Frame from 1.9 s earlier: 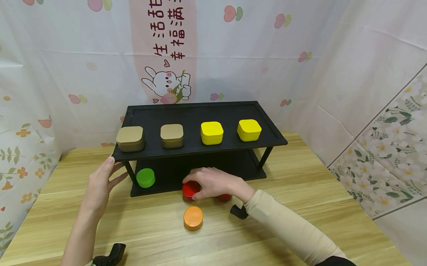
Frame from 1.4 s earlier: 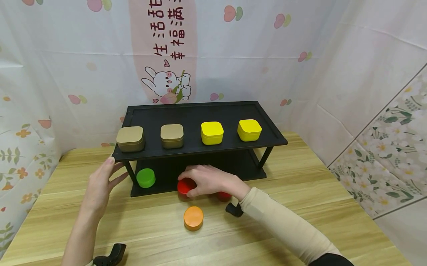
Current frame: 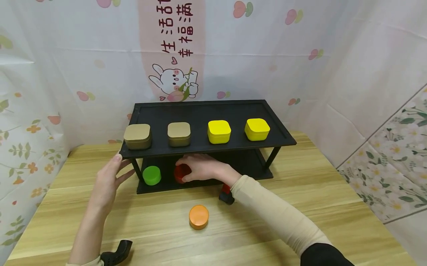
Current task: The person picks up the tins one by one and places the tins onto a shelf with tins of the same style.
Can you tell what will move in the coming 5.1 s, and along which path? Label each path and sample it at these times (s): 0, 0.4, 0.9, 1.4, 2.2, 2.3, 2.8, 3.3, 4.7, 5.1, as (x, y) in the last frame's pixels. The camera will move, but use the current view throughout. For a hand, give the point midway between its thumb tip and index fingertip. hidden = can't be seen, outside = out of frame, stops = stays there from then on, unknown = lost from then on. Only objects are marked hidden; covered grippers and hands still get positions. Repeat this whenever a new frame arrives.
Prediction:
right hand: (181, 174) (180, 172) (179, 172) (179, 172) (181, 170) (181, 169) (187, 170) (197, 171) (210, 176) (214, 178)

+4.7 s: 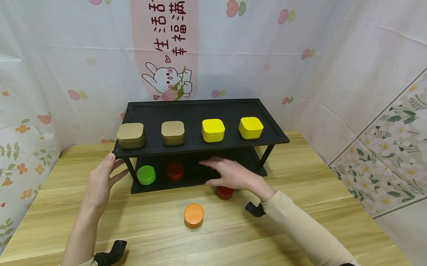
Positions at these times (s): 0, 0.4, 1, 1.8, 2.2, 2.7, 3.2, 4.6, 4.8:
round red tin: (225, 191) (225, 191) (225, 191) (225, 191) (225, 191) (225, 191) (225, 190) (221, 180) (220, 179)
right hand: (205, 174) (209, 177) (214, 181) (219, 188) (221, 190) (224, 191) (224, 191) (219, 181) (217, 179)

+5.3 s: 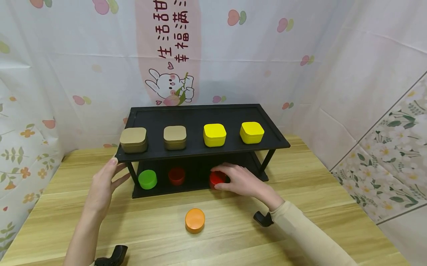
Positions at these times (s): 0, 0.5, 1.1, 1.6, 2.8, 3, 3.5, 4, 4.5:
round red tin: (218, 180) (215, 176) (213, 174) stops
right hand: (215, 180) (212, 177) (211, 173) (210, 171) (211, 171) (211, 171) (211, 171) (215, 171) (219, 172)

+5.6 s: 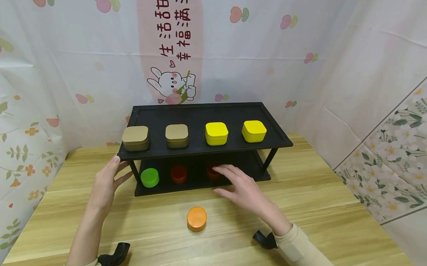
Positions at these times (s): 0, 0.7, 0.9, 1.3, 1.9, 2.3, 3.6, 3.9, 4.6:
right hand: (215, 181) (210, 187) (209, 188) (208, 191) (206, 193) (202, 199) (195, 215) (195, 217) (193, 221)

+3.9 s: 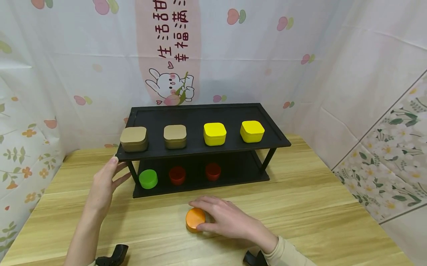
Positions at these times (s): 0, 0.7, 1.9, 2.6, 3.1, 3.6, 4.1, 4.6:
round orange tin: (195, 219) (196, 221) (201, 214) (209, 199) (216, 191) (223, 184) (229, 179) (235, 175)
right hand: (193, 218) (192, 222) (197, 214) (206, 201) (213, 192) (220, 184) (227, 179) (233, 174)

